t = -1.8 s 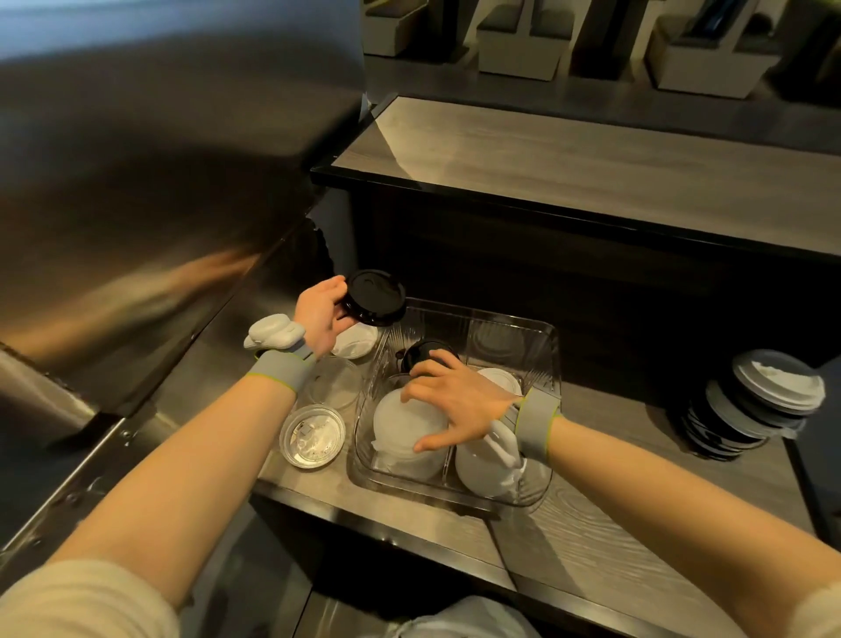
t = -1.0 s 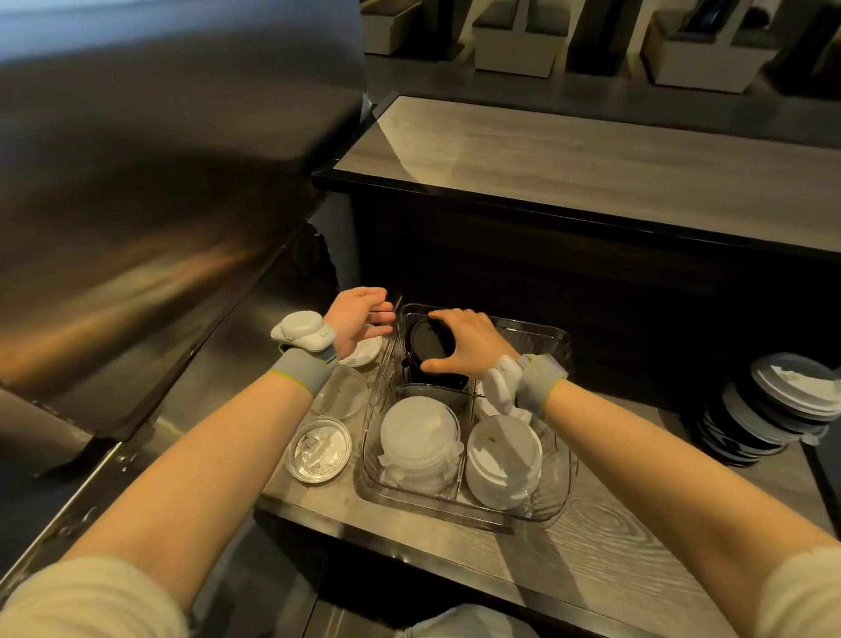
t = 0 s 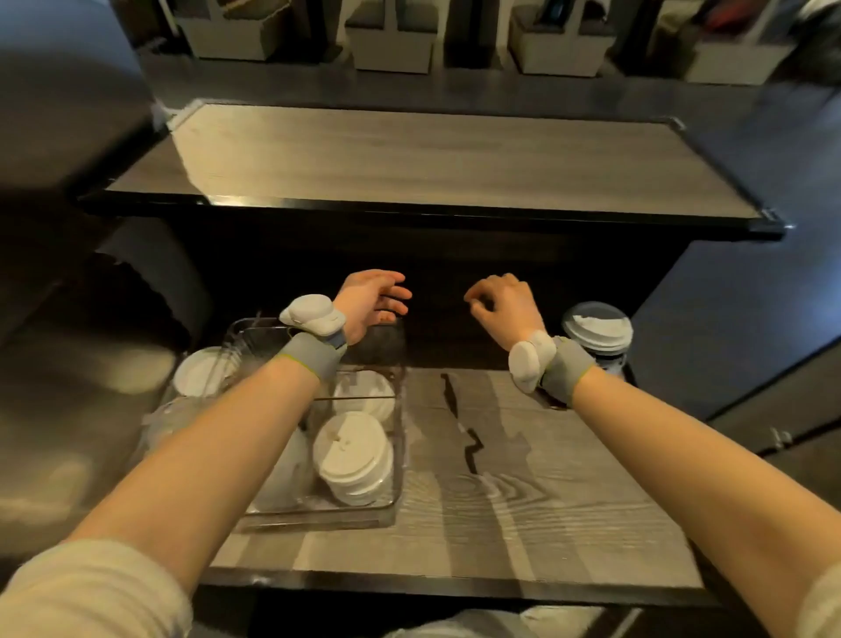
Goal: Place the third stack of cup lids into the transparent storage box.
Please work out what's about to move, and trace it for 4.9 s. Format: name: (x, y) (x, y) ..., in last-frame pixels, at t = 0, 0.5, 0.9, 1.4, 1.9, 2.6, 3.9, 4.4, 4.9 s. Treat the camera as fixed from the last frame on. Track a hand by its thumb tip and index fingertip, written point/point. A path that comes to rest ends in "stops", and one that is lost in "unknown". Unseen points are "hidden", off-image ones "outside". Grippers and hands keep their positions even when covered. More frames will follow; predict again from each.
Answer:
stack of mixed cup lids: (598, 332) (598, 332) (585, 336) (581, 333) (540, 323) (348, 351) (247, 315) (261, 325) (228, 317)
white cup lid: hidden hidden hidden hidden (554, 303) (340, 334) (340, 388) (329, 395) (329, 395)
translucent cup lid: hidden hidden hidden hidden hidden hidden (256, 299) (277, 307) (245, 357)
left hand: (392, 278)/(402, 279) (544, 311)/(525, 335) (586, 319)/(569, 328) (581, 312)/(567, 319) (537, 302)/(535, 310) (337, 312)/(358, 327) (223, 290)/(239, 300) (241, 288)/(272, 299) (210, 308)/(220, 305)
right hand: (472, 296)/(465, 294) (608, 294)/(603, 314) (600, 298)/(584, 322) (587, 299)/(591, 317) (544, 289)/(531, 303) (332, 323)/(338, 286) (342, 384)/(335, 371) (265, 338)/(270, 277) (245, 398)/(238, 341)

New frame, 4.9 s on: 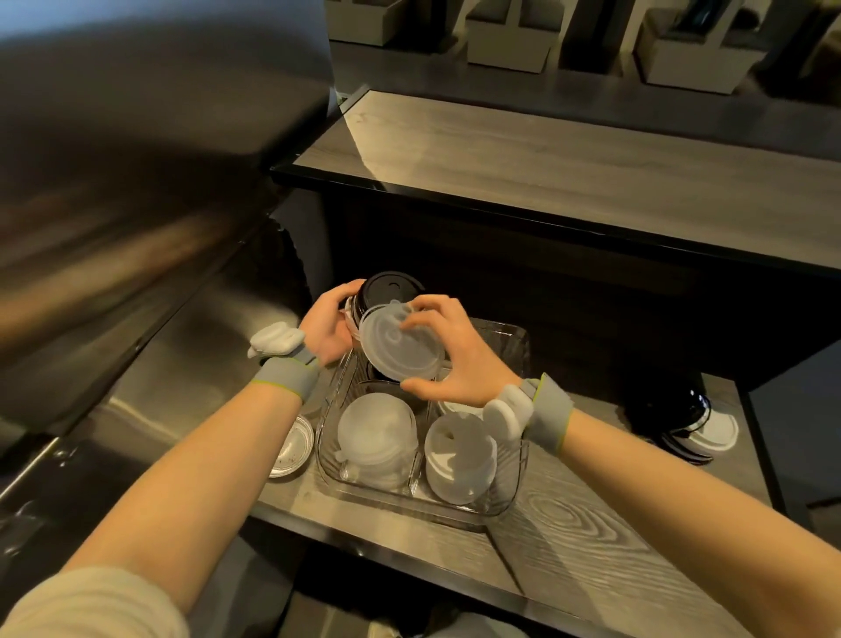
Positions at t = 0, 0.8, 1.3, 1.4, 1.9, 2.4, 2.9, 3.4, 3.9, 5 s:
stack of mixed cup lids: (385, 300) (364, 321) (381, 321) (373, 317) (335, 290) (355, 298) (332, 308) (346, 324) (339, 301) (409, 316)
translucent cup lid: (401, 342) (375, 425) (374, 424) (374, 424) (374, 424) (374, 424) (374, 424) hidden hidden hidden
black cup lid: (392, 289) (364, 312) (396, 308) (404, 296) (405, 316) (393, 360) (393, 360) (393, 360) (393, 360) hidden
translucent cup lid: hidden hidden hidden hidden (341, 286) (361, 296) (372, 370) (377, 423) stops
black cup lid: hidden hidden hidden hidden hidden hidden (334, 301) (349, 322) (393, 301) (393, 362)
left hand: (366, 288)/(376, 287) (334, 302)/(341, 301) (370, 293)/(383, 295) (367, 293)/(376, 289) (309, 275)/(326, 274) (329, 279)/(343, 278) (313, 290)/(324, 288) (324, 302)/(337, 294) (327, 291)/(337, 285) (385, 289)/(395, 279)
right hand: (399, 381)/(399, 327) (385, 462)/(369, 410) (385, 339)/(403, 275) (392, 324)/(413, 264) (399, 337)/(401, 298) (395, 306)/(398, 277) (365, 398)/(358, 339) (371, 407)/(381, 371) (385, 321)/(401, 268) (403, 323)/(419, 280)

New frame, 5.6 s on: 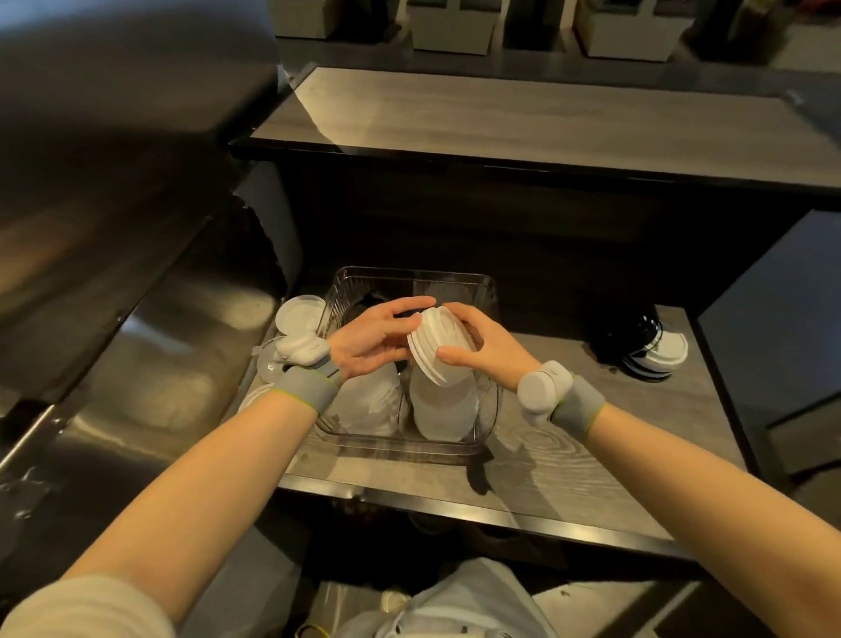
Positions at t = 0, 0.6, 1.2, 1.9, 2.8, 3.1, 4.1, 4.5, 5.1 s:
stack of mixed cup lids: (440, 346) (391, 311) (423, 329) (440, 349) (430, 332) (434, 330) (384, 309) (392, 314) (391, 316)
left hand: (422, 321)/(436, 305) (367, 295)/(390, 282) (403, 309)/(419, 286) (426, 309)/(445, 321) (417, 299)/(436, 304) (424, 302)/(434, 306) (368, 306)/(367, 301) (374, 310)/(378, 302) (378, 320)/(390, 317)
right hand: (429, 353)/(437, 306) (429, 414)/(420, 343) (438, 313)/(436, 304) (464, 323)/(461, 320) (445, 294)/(453, 298) (445, 287)/(446, 292) (425, 364)/(440, 348) (411, 284)/(434, 262) (421, 301)/(417, 294)

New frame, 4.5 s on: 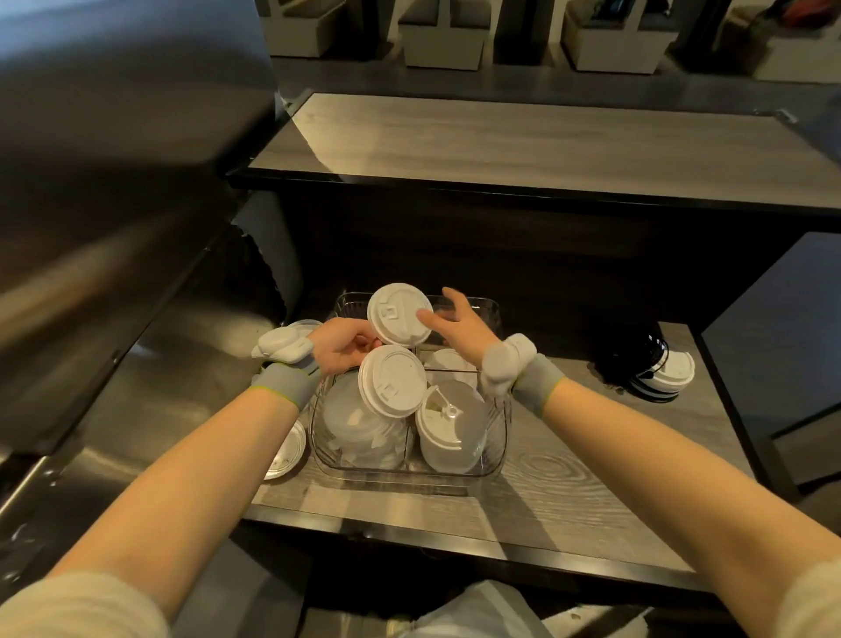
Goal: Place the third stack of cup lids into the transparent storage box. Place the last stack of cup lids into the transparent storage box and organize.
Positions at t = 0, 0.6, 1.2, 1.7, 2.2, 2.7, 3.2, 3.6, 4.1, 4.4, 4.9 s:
stack of mixed cup lids: (397, 345) (396, 347) (421, 313) (449, 345) (445, 364) stops
stack of black and white cup lids: (650, 366) (650, 366) (650, 366) (650, 366) (650, 366) (650, 366) (650, 366) (643, 371) (626, 381) (607, 349) (508, 302)
left hand: (378, 339)/(382, 332) (383, 351)/(394, 346) (394, 298)/(392, 283) (373, 292)/(378, 285) (383, 291)/(392, 290) (523, 277)/(533, 282) (603, 344)/(588, 353) (643, 352)/(620, 362) (640, 357)/(627, 375) (617, 326)/(610, 341) (483, 270)/(517, 290)
right hand: (417, 315)/(439, 290) (425, 329)/(422, 323) (439, 285)/(418, 303) (457, 333)/(452, 337) (459, 346)/(465, 342) (587, 298)/(581, 301) (664, 330)/(664, 351) (650, 325)/(649, 352) (627, 340)/(609, 368) (612, 313)/(592, 336) (530, 265)/(521, 258)

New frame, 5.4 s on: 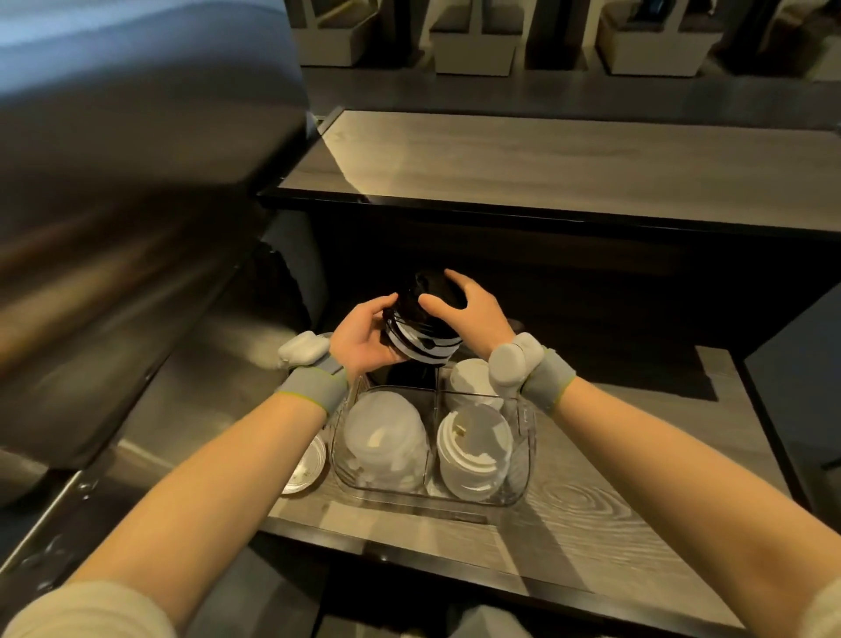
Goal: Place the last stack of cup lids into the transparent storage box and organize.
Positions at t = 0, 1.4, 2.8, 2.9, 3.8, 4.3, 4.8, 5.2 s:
stack of black and white cup lids: (424, 322) (341, 319) (319, 328) (322, 329) (314, 327) (355, 319) (360, 313) (367, 318)
black cup lid: hidden (341, 298) (388, 350) (391, 353) hidden hidden hidden hidden
black cup lid: hidden hidden (325, 313) (328, 316) (386, 344) (397, 367) stops
white cup lid: hidden hidden hidden hidden (316, 312) (366, 309) (413, 302) (460, 416)
left hand: (402, 299)/(416, 310) (313, 314)/(324, 308) (292, 320)/(302, 306) (296, 320)/(308, 306) (285, 320)/(297, 300) (334, 299)/(351, 288) (339, 301)/(352, 288) (341, 303)/(358, 294)
right hand: (420, 296)/(443, 266) (387, 299)/(389, 284) (377, 360)/(378, 325) (380, 307)/(381, 287) (364, 353)/(394, 317) (360, 332)/(367, 282) (402, 329)/(417, 265) (464, 449)/(439, 384)

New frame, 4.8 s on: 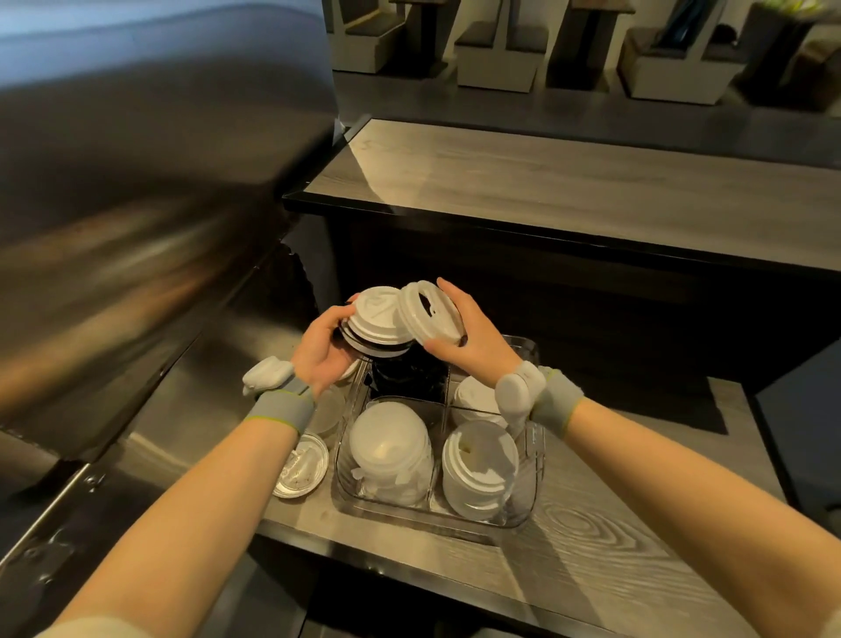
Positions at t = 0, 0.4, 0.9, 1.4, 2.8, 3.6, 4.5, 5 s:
stack of black and white cup lids: (377, 322) (383, 326) (410, 334) (419, 336) (403, 327) (334, 321) (393, 339) (394, 344)
white cup lid: (431, 314) (470, 433) (487, 453) (483, 454) (483, 454) (483, 454) (483, 454) hidden
white cup lid: (380, 313) (386, 317) (414, 325) (424, 330) (479, 395) stops
black cup lid: hidden hidden hidden hidden (410, 321) (407, 347) (408, 381) (408, 381)
white cup lid with black tab: hidden hidden hidden hidden hidden (335, 315) (409, 329) (480, 435)
left hand: (356, 308)/(371, 296) (358, 310)/(375, 302) (380, 316)/(398, 307) (391, 313)/(413, 305) (386, 301)/(398, 287) (311, 308)/(315, 284) (388, 299)/(400, 284) (375, 311)/(377, 296)
right hand: (418, 341)/(437, 278) (473, 467)/(450, 399) (489, 486)/(474, 434) (474, 467)/(478, 423) (437, 330)/(442, 289) (403, 362)/(411, 322) (399, 361)/(416, 294) (485, 472)/(475, 400)

